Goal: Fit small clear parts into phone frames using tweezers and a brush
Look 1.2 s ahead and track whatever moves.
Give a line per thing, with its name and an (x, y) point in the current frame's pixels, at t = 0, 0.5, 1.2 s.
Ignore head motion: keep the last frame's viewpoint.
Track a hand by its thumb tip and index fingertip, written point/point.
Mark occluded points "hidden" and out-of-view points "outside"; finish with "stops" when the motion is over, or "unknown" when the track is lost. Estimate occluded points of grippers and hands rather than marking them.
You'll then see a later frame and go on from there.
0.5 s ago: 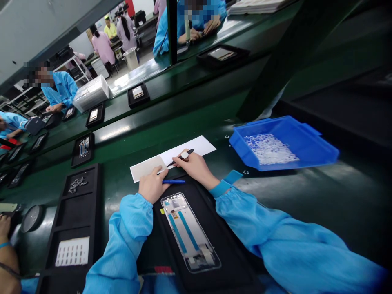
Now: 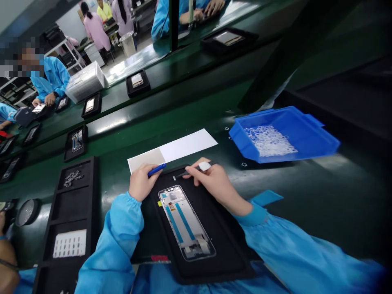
blue pen-shaped brush: (156, 170) (168, 177) (172, 178)
black tweezers: (195, 169) (195, 179) (195, 180)
small adhesive strip: (175, 177) (176, 187) (177, 186)
left hand: (161, 171)/(162, 169) (170, 184)/(170, 189) (170, 187)/(171, 189)
right hand: (183, 164)/(190, 170) (182, 179)/(187, 186) (182, 179)/(188, 186)

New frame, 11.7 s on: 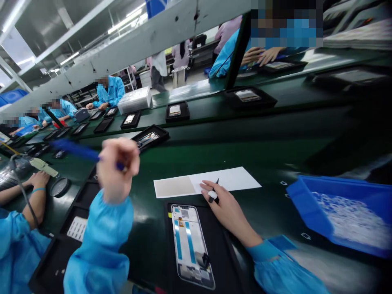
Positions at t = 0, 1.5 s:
blue pen-shaped brush: (86, 153) (107, 184)
left hand: (122, 142)/(133, 141) (128, 194)/(120, 182)

